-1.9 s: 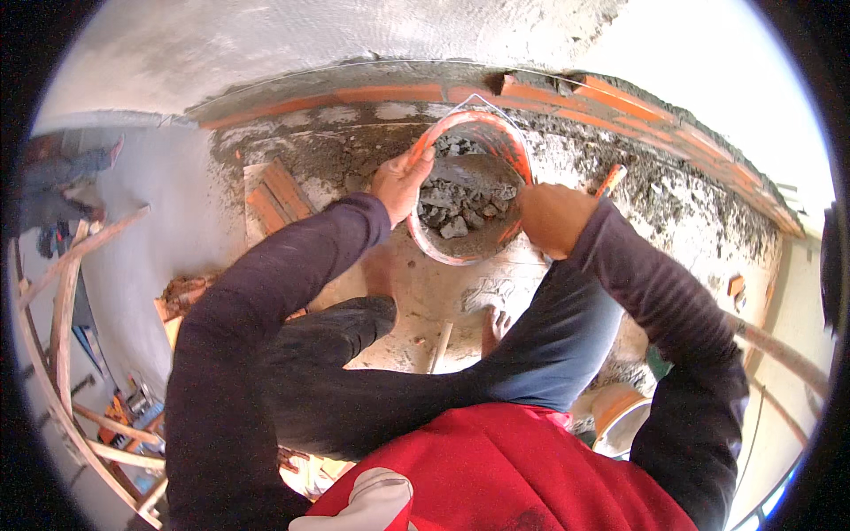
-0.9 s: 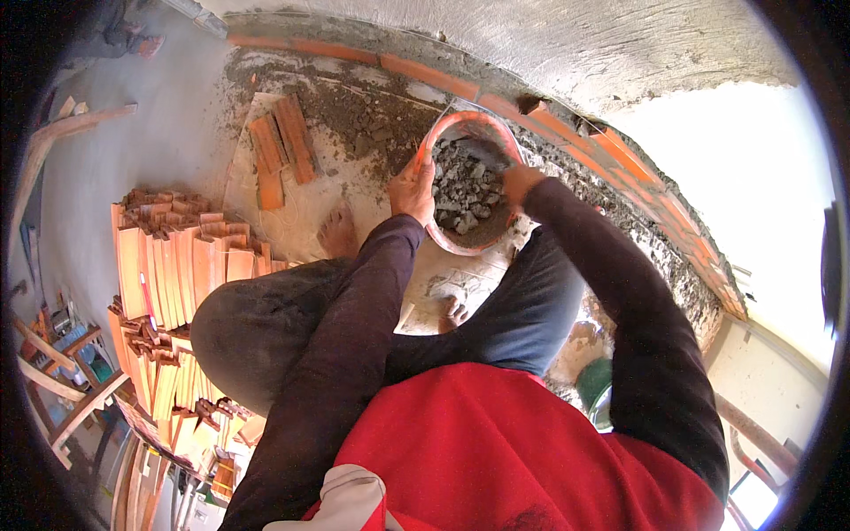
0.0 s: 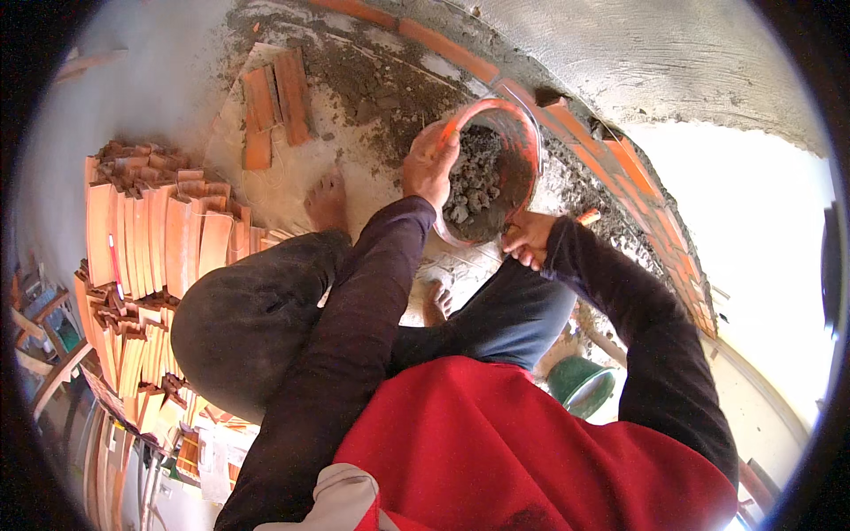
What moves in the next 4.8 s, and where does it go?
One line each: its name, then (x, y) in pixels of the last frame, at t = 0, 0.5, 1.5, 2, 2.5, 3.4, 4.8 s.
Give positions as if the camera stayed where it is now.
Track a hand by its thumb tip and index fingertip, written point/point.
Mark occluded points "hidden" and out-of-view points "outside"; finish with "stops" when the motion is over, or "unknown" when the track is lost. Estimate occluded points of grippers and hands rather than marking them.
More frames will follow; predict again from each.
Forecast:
orange mortar bucket: (485, 173) (481, 165) (474, 160) (476, 159) (486, 157) (466, 158) (466, 160)
wooden-handled trowel: (499, 226) (509, 207) (511, 163) (508, 133) (510, 157) (518, 181) (517, 169)
left hand: (455, 140)/(450, 128) (440, 132)/(435, 123) (430, 125)/(429, 123) (424, 128)/(424, 123) (433, 127)/(428, 122) (427, 126)/(428, 123) (279, 146)/(244, 147)
right hand: (504, 248)/(502, 239) (537, 227)/(531, 234) (547, 213)/(545, 207) (523, 198)/(522, 190) (532, 194)/(531, 190) (534, 244)/(539, 244) (552, 231)/(562, 224)

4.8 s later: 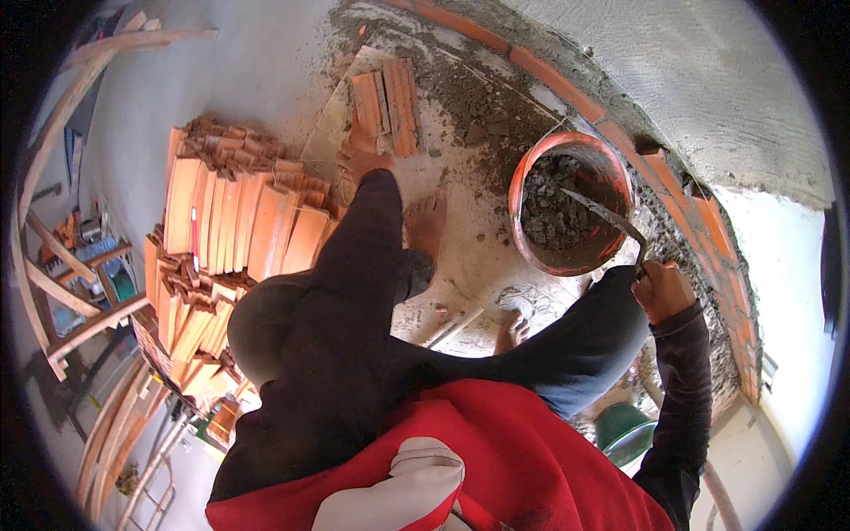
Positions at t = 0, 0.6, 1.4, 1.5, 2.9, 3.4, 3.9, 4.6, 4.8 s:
wooden-handled trowel: (619, 222) (622, 222) (576, 265) (575, 268) (640, 245) (643, 252) (615, 242) (657, 275) (677, 286)
long terracotta tile strip: (363, 137) (346, 119) (421, 72) (451, 87) (641, 282) (634, 280) (640, 260) (595, 156) (577, 154)
left hand: (388, 149)/(351, 143) (342, 141)/(319, 130) (343, 29)/(324, 32) (383, 23)/(370, 26) (624, 225)/(628, 205) (622, 223)/(630, 205) (626, 218)/(635, 197) (516, 104)/(524, 96) (473, 130)/(496, 127)
right hand: (640, 288)/(650, 283) (636, 283)/(642, 273) (579, 292)/(585, 282) (577, 299)/(585, 288) (589, 310)/(579, 301) (589, 311)/(579, 304) (574, 291)/(568, 289) (613, 293)/(604, 296) (622, 296)/(618, 295)

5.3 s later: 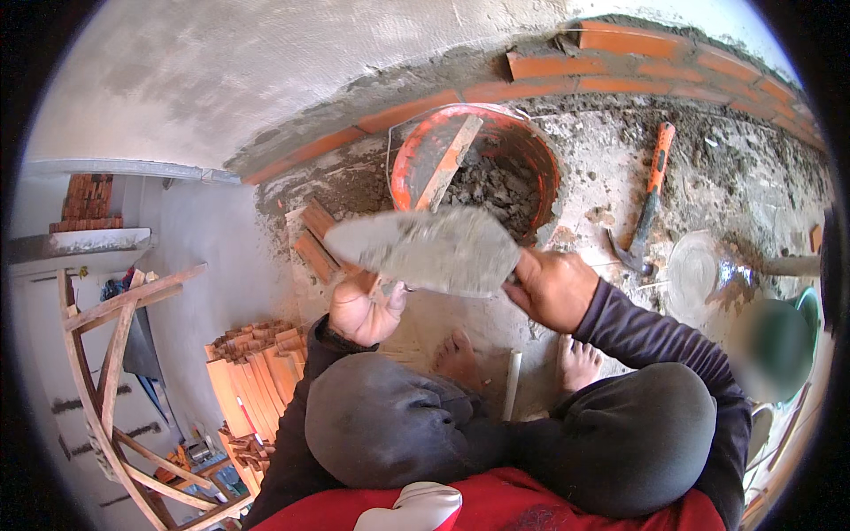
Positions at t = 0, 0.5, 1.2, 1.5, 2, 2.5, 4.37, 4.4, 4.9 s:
orange mortar bucket: (475, 173) (475, 173) (475, 173) (475, 173) (475, 173) (475, 173) (502, 204) (503, 204) (611, 201)
wooden-handled trowel: (458, 254) (522, 158) (506, 205) (502, 187) (547, 215) (605, 225) (567, 229) (567, 227) (662, 261)
long terracotta tile strip: (432, 192) (392, 225) (377, 197) (293, 223) (386, 301) (385, 320) (526, 296) stops
left hand: (375, 264)/(405, 229) (356, 304)/(396, 241) (382, 215)/(364, 173) (281, 246)/(266, 214) (391, 301)/(384, 306) (383, 274)/(375, 269) (437, 196)/(453, 162) (437, 191)/(459, 155) (548, 113)/(575, 108)
right hand: (513, 277)/(525, 259) (530, 238)/(550, 237) (507, 273)/(523, 267) (527, 264)/(545, 262) (591, 246)/(606, 268) (650, 248)/(667, 270) (612, 206)/(631, 191) (653, 192)/(664, 180) (791, 348)/(796, 339)

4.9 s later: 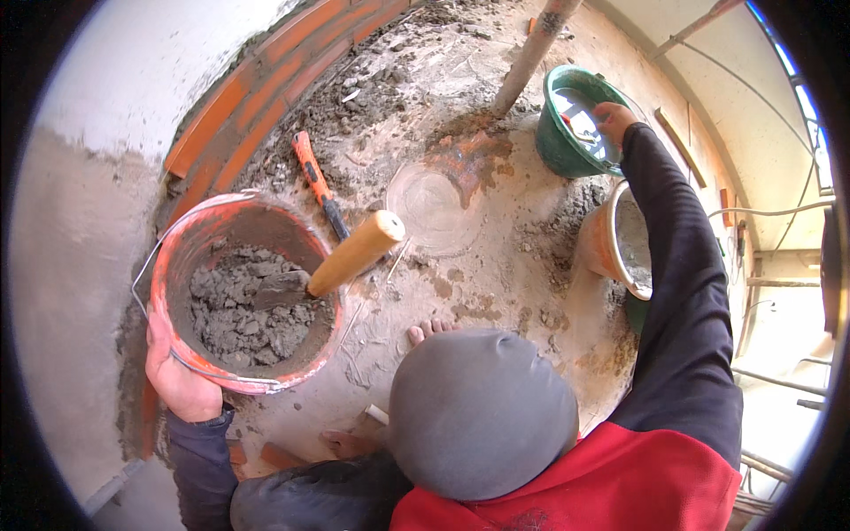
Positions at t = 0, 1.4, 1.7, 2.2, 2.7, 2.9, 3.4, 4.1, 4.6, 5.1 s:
orange mortar bucket: (247, 293) (496, 158) (487, 156) (485, 155) (485, 156) (483, 158) (491, 161) (464, 164) (265, 307) (242, 386)
wooden-handled trowel: (316, 283) (546, 187) (540, 180) (530, 170) (540, 174) (538, 176) (533, 176) (525, 179) (354, 223) (321, 300)
paintbrush with red-tipped handle: (579, 125) (628, 107) (604, 122) (590, 130) (617, 106) (600, 126) (571, 131) hidden hidden hidden
left hand: (149, 317)/(169, 274) (455, 121)/(464, 117) (440, 117)/(445, 111) (438, 116)/(446, 113) (433, 120)/(443, 112) (435, 125)/(441, 117) (444, 121)/(459, 132) (405, 138)/(408, 130) (186, 323)/(196, 299) (197, 415)/(184, 384)
right hand: (593, 123)/(590, 112) (636, 103)/(635, 100) (613, 106)/(613, 108) (587, 155)/(596, 148) (624, 102)/(623, 103) (612, 108)/(612, 110) (581, 146)/(587, 142) (577, 120)/(578, 106) (380, 232)/(383, 217) (310, 338)/(312, 325)

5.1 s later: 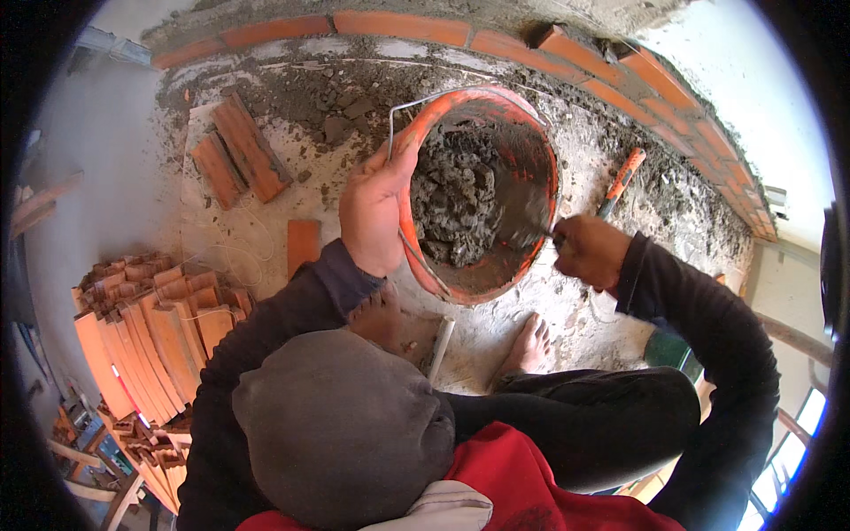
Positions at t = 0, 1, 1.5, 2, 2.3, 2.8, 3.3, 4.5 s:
orange mortar bucket: (478, 195) (443, 133) (439, 141) (430, 185) (422, 185) (434, 185) (440, 185) (447, 177)
wooden-handled trowel: (529, 222) hidden hidden (502, 191) (513, 115) (517, 119) (509, 250) (511, 182)
left hand: (416, 139)/(459, 106) (411, 135)/(420, 142) (405, 133)/(428, 119) (373, 154)/(398, 138) (364, 157)/(394, 136) (390, 161)/(413, 135) (367, 172)/(390, 149) (387, 166)/(400, 138)
right hand: (561, 258)/(568, 253) (468, 184)/(473, 178) (500, 189)/(498, 182) (546, 226)/(546, 219) (567, 182)/(571, 177) (566, 180)/(568, 169) (549, 292)/(553, 280) (553, 233)/(546, 222)

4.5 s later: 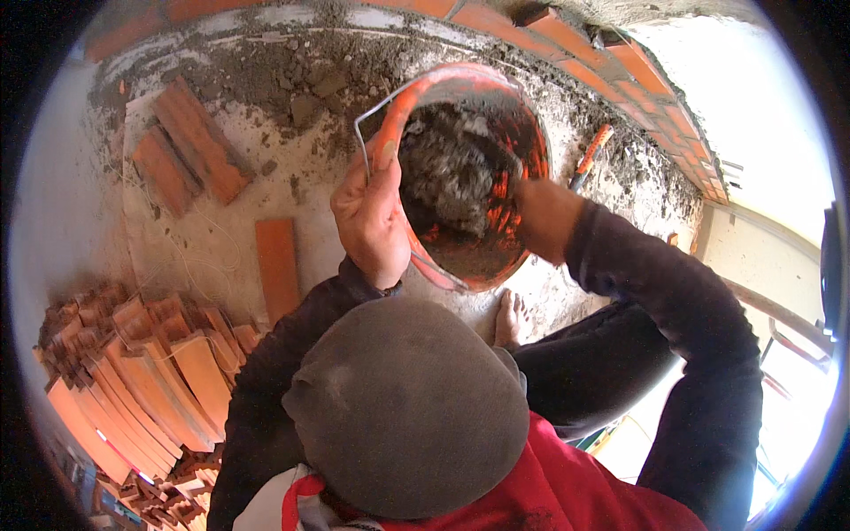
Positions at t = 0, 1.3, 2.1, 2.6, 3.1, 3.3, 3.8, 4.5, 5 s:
orange mortar bucket: (461, 178) (456, 182) (456, 178) (458, 180) (463, 177) (476, 181) (483, 181) (484, 178) (488, 189)
wooden-handled trowel: (499, 170) (498, 209) (478, 182) (499, 202) (492, 184) (534, 126) (520, 145) (504, 167) (525, 174)
left hand: (392, 166)/(402, 132) (371, 188)/(381, 151) (365, 185)/(377, 152) (374, 178)/(384, 152) (379, 173)/(393, 151) (410, 167)/(424, 145) (400, 171)/(404, 139) (419, 176)/(425, 147) (411, 192)/(421, 165)
right hand: (545, 221)/(535, 209) (559, 267)/(545, 257) (543, 257)/(539, 256) (556, 258)/(548, 249) (547, 253)/(539, 245) (591, 198)/(591, 194) (564, 238)/(566, 226) (536, 247)/(537, 245) (552, 239)/(548, 239)

